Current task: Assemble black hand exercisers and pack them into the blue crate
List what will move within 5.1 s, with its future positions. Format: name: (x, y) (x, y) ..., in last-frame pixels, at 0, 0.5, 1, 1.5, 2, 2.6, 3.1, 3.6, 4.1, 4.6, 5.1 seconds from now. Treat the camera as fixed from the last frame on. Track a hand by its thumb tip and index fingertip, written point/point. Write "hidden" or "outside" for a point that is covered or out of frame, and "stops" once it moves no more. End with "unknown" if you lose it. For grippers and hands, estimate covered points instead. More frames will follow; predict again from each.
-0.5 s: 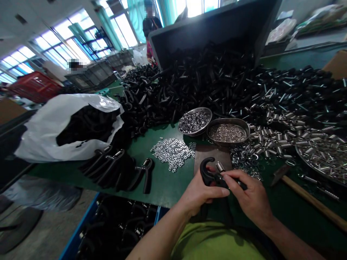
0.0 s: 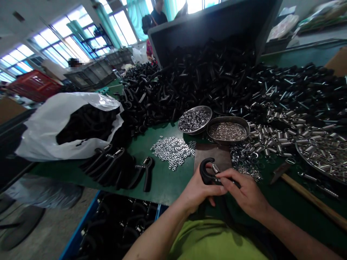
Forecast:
black grip handle with spring: (221, 188) (210, 190) (214, 182) (210, 187) (212, 190) (219, 169) (212, 169) (212, 169) (212, 169) (210, 173) (211, 173)
black hooked grip handle: (205, 179) (195, 175) (200, 179) (199, 181) (201, 182) (203, 162) (199, 169) (199, 169) (200, 158) (199, 156) (201, 155)
left hand: (228, 190)/(215, 167) (214, 182)/(199, 154) (214, 184)/(203, 157) (214, 191)/(203, 159) (215, 193)/(205, 163) (231, 161)/(231, 153) (344, 164)/(338, 165) (335, 153)/(329, 150) (203, 158)/(203, 159) (203, 161)/(204, 162) (204, 164)/(206, 163)
right hand: (223, 179)/(217, 178) (220, 179)/(218, 174) (217, 166)/(211, 174) (207, 172)/(205, 180) (207, 175)/(207, 176) (326, 163)/(317, 163) outside outside (217, 149)/(212, 152) (207, 152)/(203, 154) (293, 188)/(301, 182)

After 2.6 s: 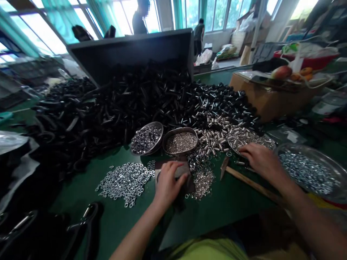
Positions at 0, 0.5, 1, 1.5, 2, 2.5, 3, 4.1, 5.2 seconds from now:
black grip handle with spring: (178, 184) (172, 188) (172, 188) (172, 188) (171, 193) (173, 192) (173, 193) (165, 185) (159, 188)
black hooked grip handle: (162, 183) (159, 193) (159, 193) (158, 180) (158, 177) (161, 175) (158, 179) (164, 183) (173, 191)
wooden-handled hammer: (244, 179) (244, 179) (244, 179) (244, 179) (244, 179) (238, 175) (236, 171) (230, 180) (245, 180)
left hand: (184, 174)/(184, 165) (250, 149)/(249, 150) (244, 144)/(241, 142) (159, 180)/(160, 181) (161, 183)/(163, 183) (163, 185)/(165, 183) (160, 195)/(164, 181) (160, 192)/(162, 180) (207, 194)/(210, 194)
right hand: (242, 152)/(239, 153) (253, 145)/(253, 146) (255, 137)/(251, 139) (171, 166)/(168, 169) (163, 171)/(160, 174) (232, 178)/(236, 170) (233, 178)/(231, 170) (228, 184)/(225, 171) (216, 177)/(214, 177)

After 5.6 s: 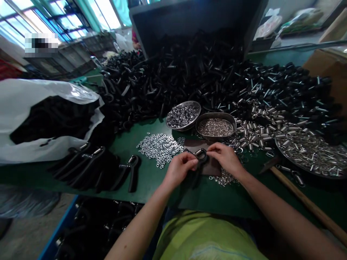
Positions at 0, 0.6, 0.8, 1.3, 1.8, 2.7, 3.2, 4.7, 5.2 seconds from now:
black grip handle with spring: (190, 160) (189, 157) (190, 157) (191, 156) (191, 155) (192, 155) (189, 160) (118, 170) (115, 173)
black hooked grip handle: (199, 169) (199, 169) (199, 168) (200, 166) (203, 166) (202, 166) (201, 168) (128, 175) (127, 173)
wooden-handled hammer: (291, 186) (291, 186) (291, 186) (291, 186) (290, 184) (222, 157) (229, 157) (278, 177) (278, 177)
left hand: (198, 161)/(196, 162) (191, 157)/(191, 158) (196, 157)/(195, 157) (198, 158)/(197, 157) (199, 158)/(197, 156) (199, 158)/(197, 157) (193, 166)/(187, 158) (122, 173)/(121, 173) (164, 119)/(166, 116)
right hand: (208, 152)/(207, 152) (203, 148)/(202, 149) (202, 149)/(201, 149) (245, 164)/(243, 161) (293, 193)/(291, 187) (226, 162)/(216, 146) (230, 168)/(223, 149) unknown

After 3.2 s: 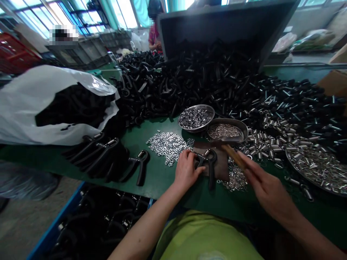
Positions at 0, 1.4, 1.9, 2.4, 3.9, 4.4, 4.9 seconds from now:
black grip handle with spring: (199, 161) (130, 162) (127, 165) stops
black hooked grip handle: (211, 170) (141, 168) stops
wooden-handled hammer: (241, 162) (291, 190) stops
black grip handle: hidden hidden hidden hidden (162, 163) (169, 168) (171, 168)
left hand: (204, 167)/(198, 158) (134, 166)/(132, 166) (180, 119)/(181, 116) (202, 99)/(196, 97) (170, 162)/(170, 160) (166, 168)/(170, 164) (167, 166)/(171, 161)

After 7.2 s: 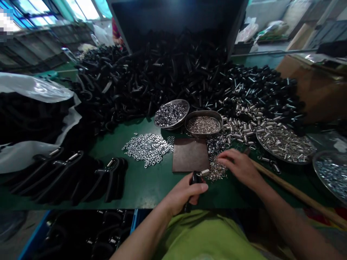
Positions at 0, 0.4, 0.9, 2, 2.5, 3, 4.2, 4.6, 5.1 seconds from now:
black grip handle: (193, 186) (189, 179) (197, 178) (187, 175) (184, 172) (185, 169) (179, 161) (188, 161) (189, 161)
steel coil spring: (205, 173) (197, 162) (202, 165) (184, 156) (178, 155) (178, 154) (180, 148) (193, 150) (194, 151)
black-knobbed adjustment screw: hidden hidden hidden (255, 115) (193, 161) (194, 164) (190, 158) hidden hidden
left hand: (207, 184)/(203, 184) (197, 167)/(199, 174) (200, 167)/(204, 178) (185, 157)/(190, 164) (181, 160)/(184, 163) (182, 159)/(185, 164) (184, 156)/(180, 154) (197, 164)/(186, 155) (192, 165)/(188, 154)
right hand: (219, 159)/(218, 160) (231, 154)/(231, 155) (203, 169)/(198, 166) (255, 119)/(249, 116) (206, 166)/(194, 162) (193, 157)/(190, 160) (190, 155)/(188, 158) (205, 150)/(205, 157) (277, 139)/(277, 142)

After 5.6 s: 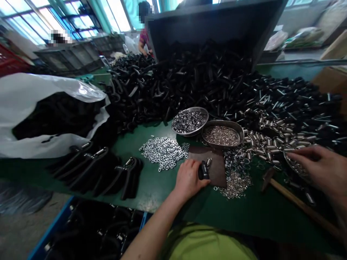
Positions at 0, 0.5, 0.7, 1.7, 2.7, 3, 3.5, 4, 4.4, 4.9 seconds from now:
wooden-handled hammer: (290, 196) (290, 196) (290, 196) (290, 196) (290, 196) (292, 196) (295, 198) (232, 181) (242, 181) (286, 198)
left hand: (209, 182)/(203, 165) (208, 182)/(203, 165) (208, 180)/(202, 165) (196, 160)/(202, 163) (212, 186)/(209, 165) (211, 187)/(205, 168) (211, 187)/(204, 169) (211, 187)/(204, 169) (211, 187)/(203, 169) (220, 183)/(203, 166)
right hand: (287, 155)/(291, 156) (207, 161)/(202, 161) (205, 166)/(201, 166) (224, 180)/(224, 184) (213, 172)/(207, 169) (263, 187)/(260, 177) (291, 202)/(291, 195) (233, 183)/(223, 170) (241, 185)/(233, 171) (268, 194)/(266, 176)

